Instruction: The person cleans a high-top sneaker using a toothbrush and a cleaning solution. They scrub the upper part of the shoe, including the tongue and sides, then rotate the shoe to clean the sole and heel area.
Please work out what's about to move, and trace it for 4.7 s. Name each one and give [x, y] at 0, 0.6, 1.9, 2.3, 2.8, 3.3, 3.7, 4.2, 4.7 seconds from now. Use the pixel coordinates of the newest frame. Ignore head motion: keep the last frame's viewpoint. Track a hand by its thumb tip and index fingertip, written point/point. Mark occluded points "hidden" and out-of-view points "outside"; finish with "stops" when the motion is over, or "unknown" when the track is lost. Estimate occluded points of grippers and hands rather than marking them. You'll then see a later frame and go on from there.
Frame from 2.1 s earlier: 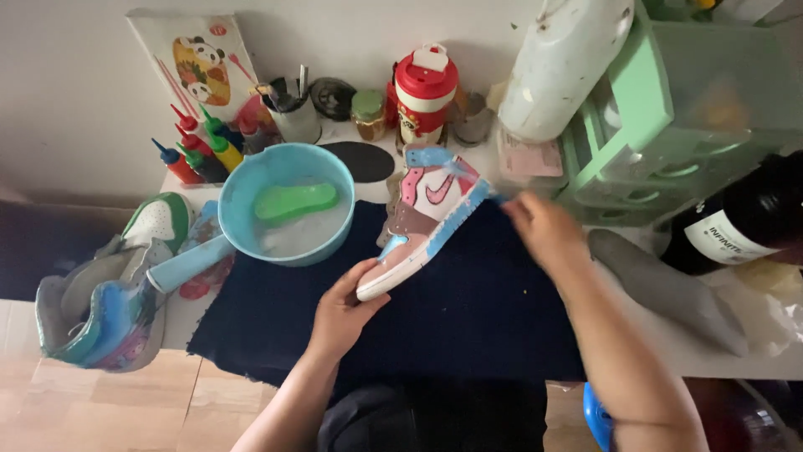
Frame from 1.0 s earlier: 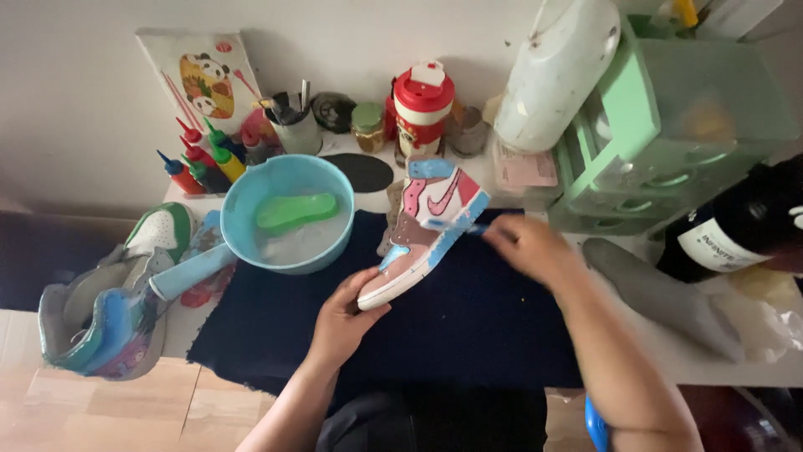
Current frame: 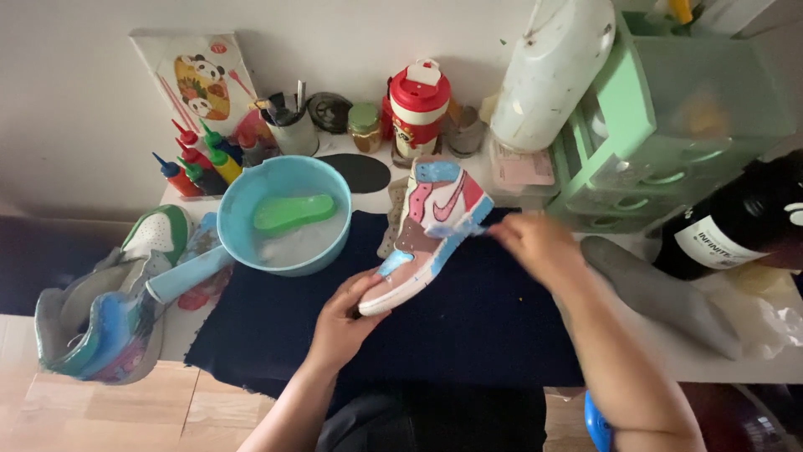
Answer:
blue and white toothbrush: [465, 231] [469, 229] [452, 272] [455, 269] [485, 213] [486, 213] [488, 206] [447, 228] [463, 211]
left hand: [393, 309]/[378, 274] [395, 311]/[387, 280] [390, 306]/[384, 277] [392, 306]/[382, 274] [379, 294]/[363, 259] stops
right hand: [492, 233]/[502, 238] [498, 236]/[505, 236] [480, 262]/[494, 261] [480, 259]/[493, 258] [504, 216]/[519, 236] [513, 225]/[522, 244] [517, 219]/[526, 230] [471, 240]/[482, 246] [488, 226]/[495, 234]

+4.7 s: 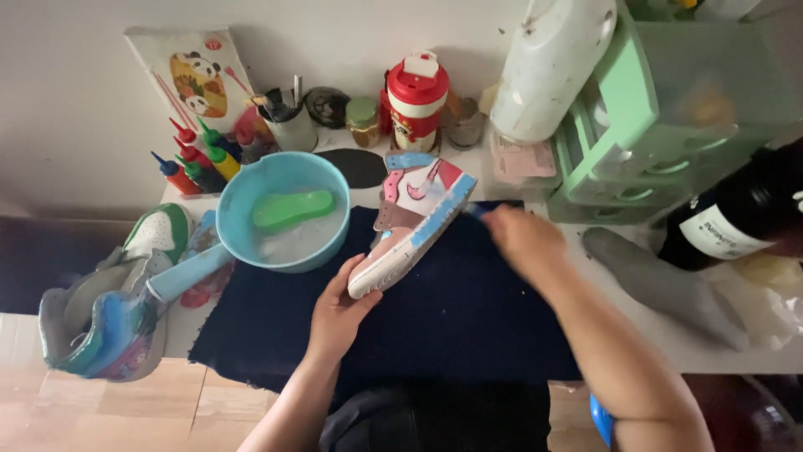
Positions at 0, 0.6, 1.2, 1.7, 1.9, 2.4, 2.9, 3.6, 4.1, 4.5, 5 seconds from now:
pink, white and blue high-top sneaker: [412, 222] [424, 226] [434, 230] [439, 233] [439, 234] [444, 238] [434, 231] [418, 223] stops
blue and white toothbrush: [462, 205] [465, 209] [492, 186] [479, 198] [488, 185] [483, 195] [476, 190] [471, 198] [487, 191] [495, 188] [453, 222]
left hand: [382, 292]/[361, 256] [390, 302]/[380, 270] [396, 308]/[391, 278] [397, 308]/[405, 284] [397, 308]/[401, 281] [393, 314]/[412, 289] [398, 307]/[396, 278] [388, 300]/[373, 263] [385, 298]/[371, 262] [386, 298]/[371, 261] [382, 294]/[366, 257]
right hand: [487, 219]/[495, 226] [490, 227]/[487, 225] [512, 202]/[521, 217] [496, 214]/[500, 224] [505, 206]/[510, 216] [500, 213]/[502, 219] [504, 215]/[494, 213] [495, 214]/[508, 234] [508, 206]/[517, 222] [516, 203]/[527, 219] [479, 237]/[491, 248]

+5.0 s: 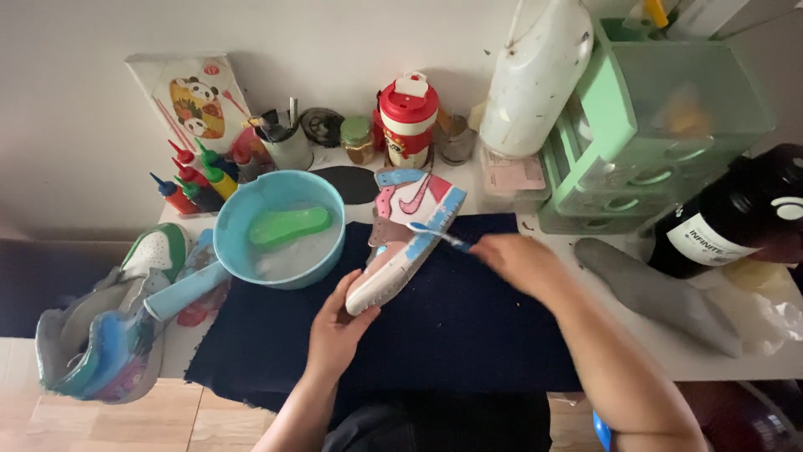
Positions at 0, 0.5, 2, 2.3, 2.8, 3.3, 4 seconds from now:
pink, white and blue high-top sneaker: [405, 239] [407, 238] [424, 245] [422, 246] [417, 241] stops
blue and white toothbrush: [445, 236] [469, 226] [465, 215] [451, 235] [459, 216] [469, 211] [480, 215]
left hand: [377, 309]/[361, 272] [383, 308]/[360, 273] [393, 321]/[387, 291] [395, 323]/[385, 291] [389, 318]/[376, 283] [386, 316]/[372, 280] [385, 316]/[370, 279]
right hand: [472, 250]/[484, 261] [507, 232]/[495, 242] [488, 229]/[488, 242] [474, 247]/[481, 255] [485, 232]/[490, 239] [494, 228]/[495, 231] [504, 224]/[512, 233]

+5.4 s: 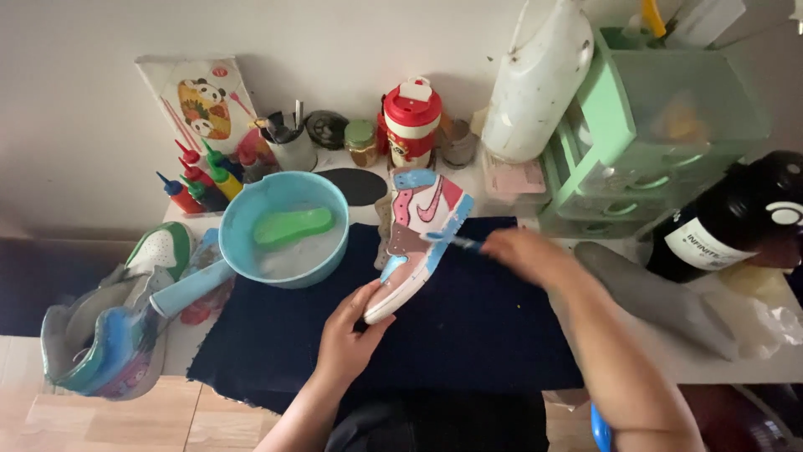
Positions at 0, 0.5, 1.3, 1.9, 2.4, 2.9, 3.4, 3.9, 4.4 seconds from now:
pink, white and blue high-top sneaker: [418, 241] [424, 246] [431, 250] [425, 247] [422, 246] [424, 246] [432, 251] [429, 249] [419, 243]
blue and white toothbrush: [459, 241] [447, 243] [464, 231] [485, 202] [459, 229] [460, 223] [470, 216] [451, 243] [469, 216]
left hand: [390, 318]/[379, 284] [396, 323]/[388, 291] [391, 324]/[398, 297] [394, 323]/[388, 291] [396, 323]/[385, 290] [395, 323]/[385, 292] [390, 327]/[402, 301] [391, 324]/[394, 295] [392, 321]/[382, 287]
right hand: [483, 248]/[491, 259] [472, 253]/[482, 261] [491, 243]/[484, 244] [506, 221]/[510, 228] [483, 245]/[481, 248] [486, 243]/[481, 240] [498, 235]/[494, 238] [477, 252]/[482, 258] [493, 229]/[499, 240]

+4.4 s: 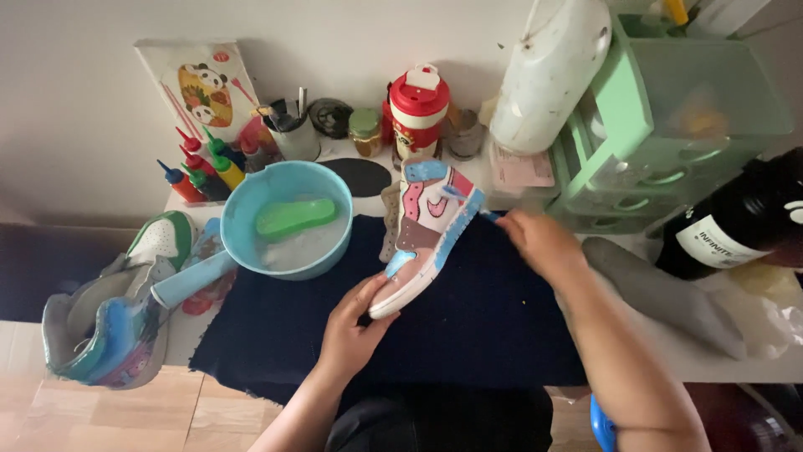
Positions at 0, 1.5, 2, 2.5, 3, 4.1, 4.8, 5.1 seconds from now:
pink, white and blue high-top sneaker: [424, 235] [415, 232] [402, 244] [399, 254] [397, 255] [387, 266] [392, 264] [392, 262]
blue and white toothbrush: [476, 207] [484, 208] [484, 210] [484, 225] [474, 234] [428, 278] [406, 308] [407, 309]
left hand: [396, 312]/[386, 278] [387, 308]/[373, 272] [357, 312]/[341, 276] [337, 318]/[327, 278] [336, 324]/[325, 282] [334, 329]/[320, 286] [337, 322]/[325, 280] [336, 321]/[327, 281]
right hand: [500, 221]/[505, 232] [512, 223]/[508, 225] [510, 222]/[518, 235] [512, 231]/[515, 235] [509, 248]/[504, 246] [459, 294]/[463, 300] [432, 332]/[430, 324] [432, 333]/[430, 326]

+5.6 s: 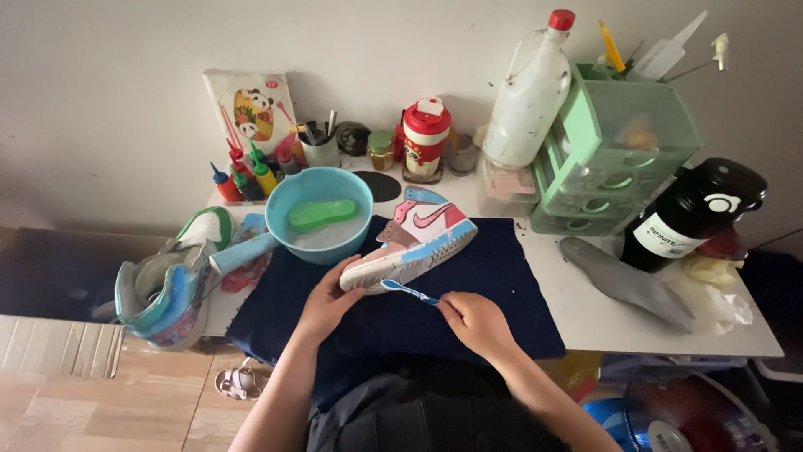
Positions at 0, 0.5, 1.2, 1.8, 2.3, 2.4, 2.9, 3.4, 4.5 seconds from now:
blue and white toothbrush: [414, 293] [432, 264] [460, 250] [439, 265] [487, 244] [452, 264] [479, 245] [453, 267] [372, 216]
right hand: [440, 304]/[440, 304] [452, 294]/[447, 282] [474, 284]/[470, 267] [460, 300]/[459, 295] [502, 279]/[501, 259] [474, 304]/[471, 285] [495, 280]/[490, 269] [472, 301]/[473, 303] [409, 241]/[396, 225]

